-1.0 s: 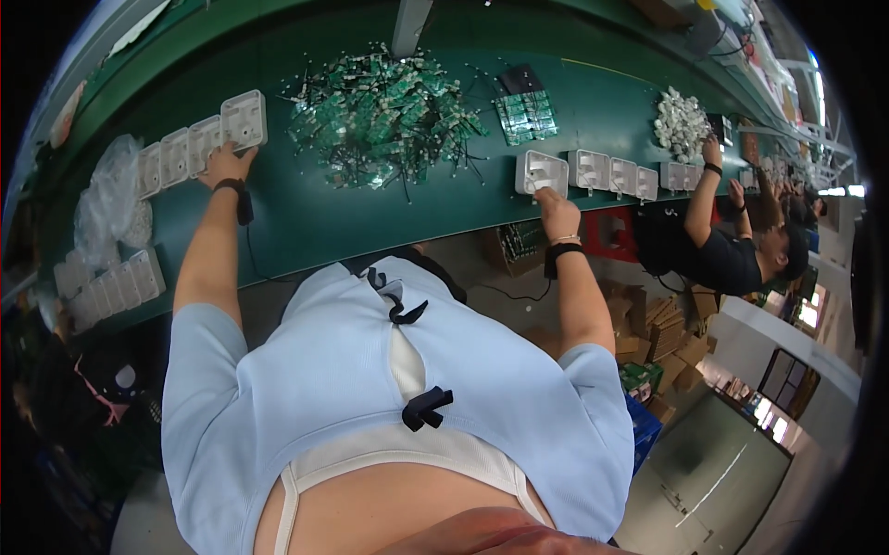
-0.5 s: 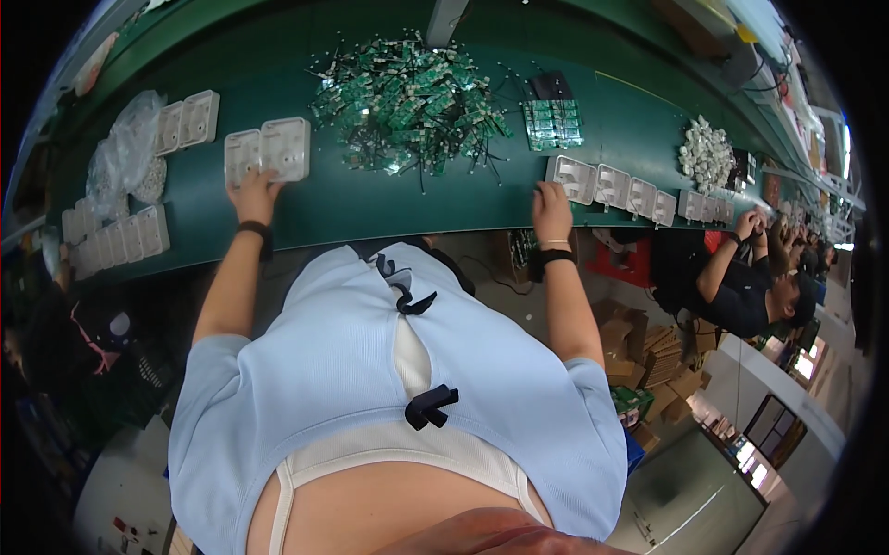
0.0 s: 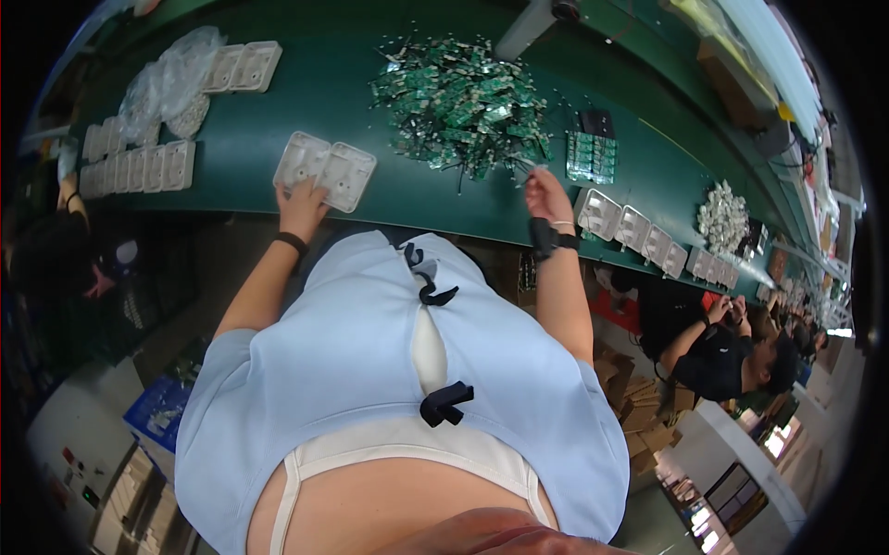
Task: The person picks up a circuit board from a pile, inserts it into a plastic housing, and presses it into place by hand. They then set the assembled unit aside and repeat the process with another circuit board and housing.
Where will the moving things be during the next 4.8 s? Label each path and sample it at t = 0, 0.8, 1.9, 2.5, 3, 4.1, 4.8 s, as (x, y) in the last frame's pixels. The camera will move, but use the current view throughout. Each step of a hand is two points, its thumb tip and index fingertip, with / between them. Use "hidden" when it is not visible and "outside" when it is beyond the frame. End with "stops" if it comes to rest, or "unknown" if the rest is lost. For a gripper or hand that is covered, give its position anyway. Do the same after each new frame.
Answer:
white plastic housing: (346, 176) (381, 171) (449, 173) (456, 175) (451, 176) (463, 169) (512, 209)
green circuit board with wire: hidden (519, 162) (501, 172) (494, 172) (505, 181) (468, 211) (503, 239)
left hand: (327, 210)/(323, 193) (376, 205)/(361, 174) (434, 196)/(409, 117) (444, 206)/(422, 128) (436, 200)/(412, 121) (437, 203)/(420, 119) (447, 215)/(455, 158)
right hand: (533, 172)/(530, 172) (530, 147)/(526, 148) (462, 159)/(464, 151) (445, 180)/(447, 170) (492, 173)/(493, 160) (476, 216)/(476, 209) (507, 239)/(504, 232)

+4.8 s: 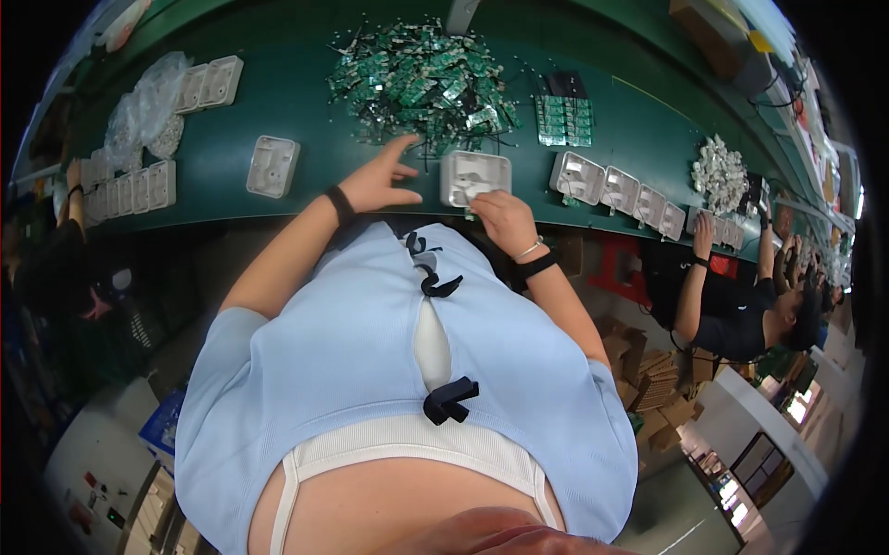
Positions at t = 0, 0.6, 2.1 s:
white plastic housing: (475, 179) (530, 181) (499, 178)
white plastic housing: (272, 166) (273, 166) (287, 117)
green circuit board with wire: (471, 212) (525, 207) (496, 206)
left hand: (412, 196)/(413, 139) (302, 188)/(279, 167) (309, 162)/(268, 103)
right hand: (480, 212)/(475, 206) (533, 209)/(527, 202) (360, 106)/(356, 98)

